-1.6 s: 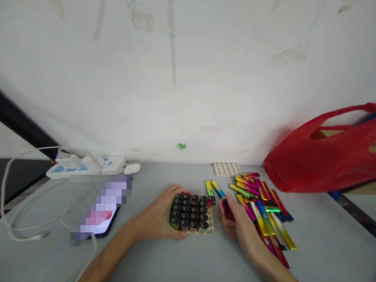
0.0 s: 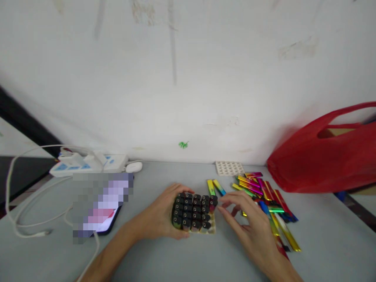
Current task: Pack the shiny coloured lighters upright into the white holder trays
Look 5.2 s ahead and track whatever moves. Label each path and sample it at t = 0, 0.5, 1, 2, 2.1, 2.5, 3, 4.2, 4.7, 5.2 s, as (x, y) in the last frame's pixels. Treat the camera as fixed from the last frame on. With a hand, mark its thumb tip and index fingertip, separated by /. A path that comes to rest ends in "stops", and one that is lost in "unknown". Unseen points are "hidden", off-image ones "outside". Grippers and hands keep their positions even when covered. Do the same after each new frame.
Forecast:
magenta and gold lighter: hidden (246, 201) (243, 203) (242, 195) (241, 198) (237, 205) (234, 207) hidden hidden (228, 212)
right hand: (223, 209)/(220, 204) (243, 197)/(246, 196) (241, 199)/(245, 203) (235, 194)/(234, 196) (237, 191)/(236, 199) (235, 193)/(229, 208) (231, 193)/(233, 220) unknown

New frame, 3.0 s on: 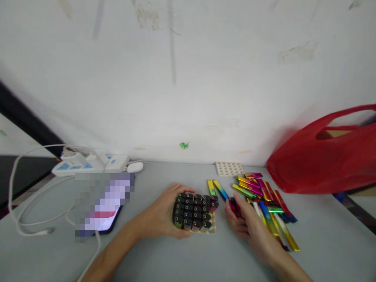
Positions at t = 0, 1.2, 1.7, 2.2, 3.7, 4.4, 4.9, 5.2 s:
magenta and gold lighter: (234, 207) hidden hidden (228, 212) (217, 211) stops

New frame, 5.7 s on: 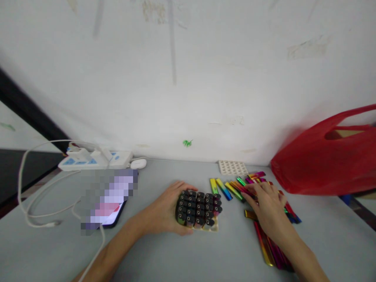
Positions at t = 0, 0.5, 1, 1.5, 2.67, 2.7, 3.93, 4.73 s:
magenta and gold lighter: hidden (241, 190) (243, 191) (237, 200) (239, 203) (238, 205) (235, 210) (238, 209)
magenta and gold lighter: hidden hidden (234, 193) (228, 203) (223, 214) stops
right hand: (246, 189)/(246, 189) (245, 194)/(242, 188) (243, 190)/(242, 192) (232, 200)/(232, 200) (237, 190)/(239, 217) (236, 191)/(238, 217) (238, 194)/(229, 216) (231, 198)/(240, 220)

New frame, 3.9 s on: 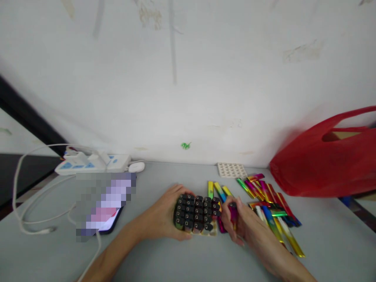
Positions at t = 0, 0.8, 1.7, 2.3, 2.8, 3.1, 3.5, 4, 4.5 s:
magenta and gold lighter: (233, 214) (237, 213) (237, 210) (239, 210) (231, 203) (229, 218) (220, 225) (217, 221) (216, 221)
right hand: (236, 197)/(227, 220) (230, 201)/(240, 224) (231, 197)/(238, 221) (232, 199)/(240, 221) (229, 199)/(225, 204) (225, 221)/(223, 215) (218, 230)/(216, 224) (217, 227)/(215, 220) (223, 210)/(227, 218)

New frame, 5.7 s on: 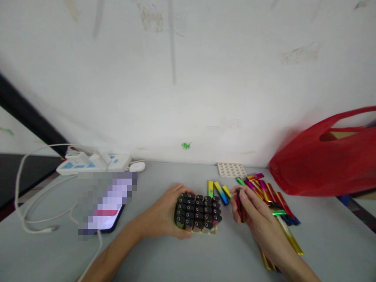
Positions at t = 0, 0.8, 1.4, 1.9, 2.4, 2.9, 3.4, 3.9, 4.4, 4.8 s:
magenta and gold lighter: (240, 206) (241, 206) (240, 210) (239, 211) (239, 211) (238, 212) (238, 213) (236, 210) (231, 227) (222, 229)
right hand: (239, 190)/(231, 196) (240, 190)/(240, 217) (234, 196)/(241, 222) (233, 198)/(240, 222) (233, 200)/(240, 223) (232, 196)/(240, 223) (231, 200)/(240, 223) (234, 196)/(228, 211) (227, 232)/(225, 223) (220, 235)/(217, 227)

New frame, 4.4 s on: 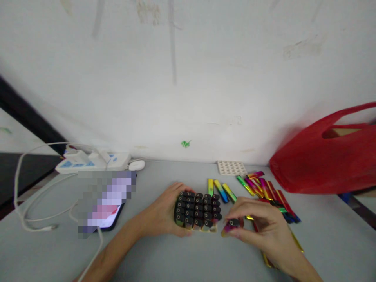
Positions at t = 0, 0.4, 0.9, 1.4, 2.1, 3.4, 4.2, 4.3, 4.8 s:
white holder tray filled with lighters: (197, 211) (197, 211) (197, 211) (197, 211) (197, 211) (198, 212) (200, 204) (200, 201) (201, 195)
magenta and gold lighter: (231, 226) (221, 227) (218, 228) (217, 224) (217, 224) hidden hidden hidden hidden
yellow and green lighter: (211, 187) (211, 187) (211, 187) (211, 187) (211, 186) (228, 189) (231, 192) (232, 194) hidden
yellow and blue lighter: (222, 191) (222, 191) (222, 191) (222, 191) (218, 184) (234, 186) (239, 198) (239, 197) hidden
yellow and green lighter: (230, 193) (230, 193) (230, 193) (230, 193) hidden hidden (242, 196) (244, 198) hidden
left hand: (191, 238)/(196, 199) (192, 238)/(195, 200) (191, 238)/(195, 200) (192, 237)/(196, 199) (190, 236)/(194, 200) (191, 237)/(196, 199) (192, 225)/(193, 185) (193, 220)/(191, 182) (198, 212)/(190, 178)
right hand: (227, 230)/(225, 221) (220, 233)/(216, 225) (217, 234)/(217, 226) (217, 231)/(222, 222) (222, 205)/(210, 190) (231, 199)/(226, 196) (235, 200)/(228, 192) (234, 201)/(228, 190) (213, 213)/(218, 181)

